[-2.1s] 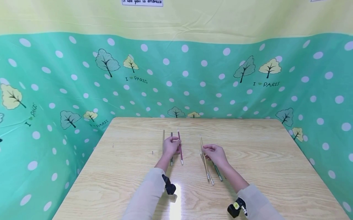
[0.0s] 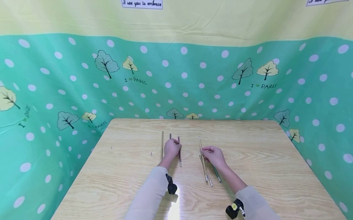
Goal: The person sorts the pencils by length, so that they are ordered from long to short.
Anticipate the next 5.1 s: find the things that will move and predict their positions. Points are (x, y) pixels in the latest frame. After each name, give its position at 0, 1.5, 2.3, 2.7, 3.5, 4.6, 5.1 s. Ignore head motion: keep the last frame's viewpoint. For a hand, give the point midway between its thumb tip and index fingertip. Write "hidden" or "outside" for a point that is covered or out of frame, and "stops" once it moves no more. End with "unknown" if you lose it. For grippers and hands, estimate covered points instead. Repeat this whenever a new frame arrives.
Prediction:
tan pencil: (203, 159) (192, 151) (189, 151) (189, 150) (188, 150) (187, 152) (185, 152)
right hand: (200, 151) (188, 142) (186, 143) (185, 144) stops

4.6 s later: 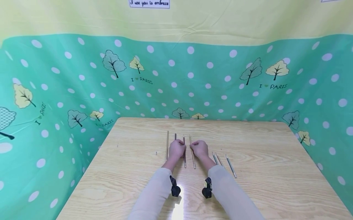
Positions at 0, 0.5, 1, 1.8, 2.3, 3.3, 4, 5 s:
left hand: (183, 146) (183, 146) (183, 145) (188, 144) (193, 149) (202, 158) (203, 159) (205, 161)
right hand: (189, 146) (189, 146) (190, 145) (194, 144) (202, 146) (219, 153) (220, 156) (217, 158)

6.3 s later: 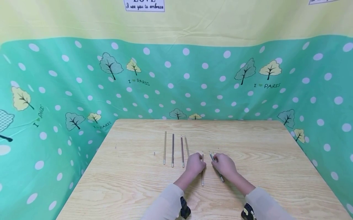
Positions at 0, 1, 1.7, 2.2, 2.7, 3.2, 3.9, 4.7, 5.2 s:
yellow pencil: (203, 170) (200, 169) (197, 164) (196, 161) (194, 162) (194, 161) (195, 161) (195, 156) (195, 152)
light blue pencil: (217, 167) (217, 166) (214, 163) (210, 161) (206, 160) (206, 161) (205, 160) (207, 159) (208, 159)
left hand: (201, 162) (200, 162) (196, 157) (194, 154) (191, 154) (192, 154) (192, 152) (193, 149) (193, 145)
right hand: (212, 162) (212, 163) (210, 158) (207, 154) (203, 153) (202, 153) (202, 154) (204, 153) (206, 153)

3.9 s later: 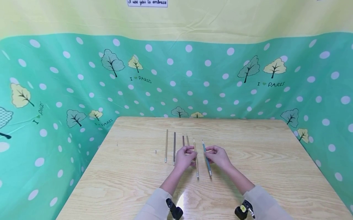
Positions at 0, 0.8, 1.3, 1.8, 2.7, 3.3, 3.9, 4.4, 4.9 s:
yellow pencil: (196, 159) (197, 155) (197, 151) stops
light blue pencil: (207, 159) (209, 158) (210, 159) (212, 158) (211, 158) (211, 158) (211, 157) (209, 154) (206, 152)
left hand: (194, 151) (195, 147) (195, 144) (194, 143) (194, 142) (194, 144) stops
right hand: (204, 153) (206, 152) (208, 152) (209, 152) (208, 152) (208, 151) (209, 151) (206, 147) (203, 145)

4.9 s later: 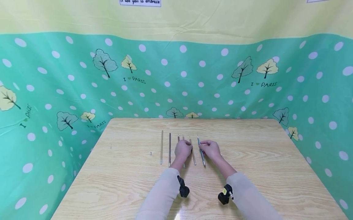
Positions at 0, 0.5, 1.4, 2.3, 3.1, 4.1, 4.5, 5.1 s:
left hand: (190, 146) (190, 146) (190, 146) (190, 146) (190, 146) (198, 149) (205, 153) (212, 160)
right hand: (198, 145) (197, 144) (195, 145) (195, 145) (194, 144) (204, 144) (212, 146) (222, 154)

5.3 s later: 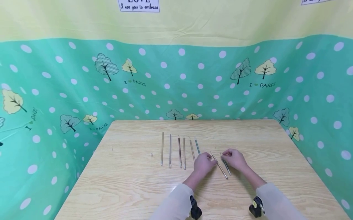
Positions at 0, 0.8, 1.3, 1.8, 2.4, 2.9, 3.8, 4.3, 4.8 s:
golden brown pencil: (220, 166) (216, 167) (213, 167) (212, 167) (208, 163) (200, 161) (193, 160) stops
short green pencil: (226, 166) (227, 164) (227, 164) (226, 161) (223, 159) (219, 157) (206, 155) (201, 155) (202, 156)
left hand: (213, 161) (213, 162) (212, 163) (212, 162) (208, 157) (200, 155) (191, 154) stops
right hand: (221, 157) (222, 160) (222, 159) (222, 157) (219, 153) (215, 150) (202, 148) (198, 148) (198, 149)

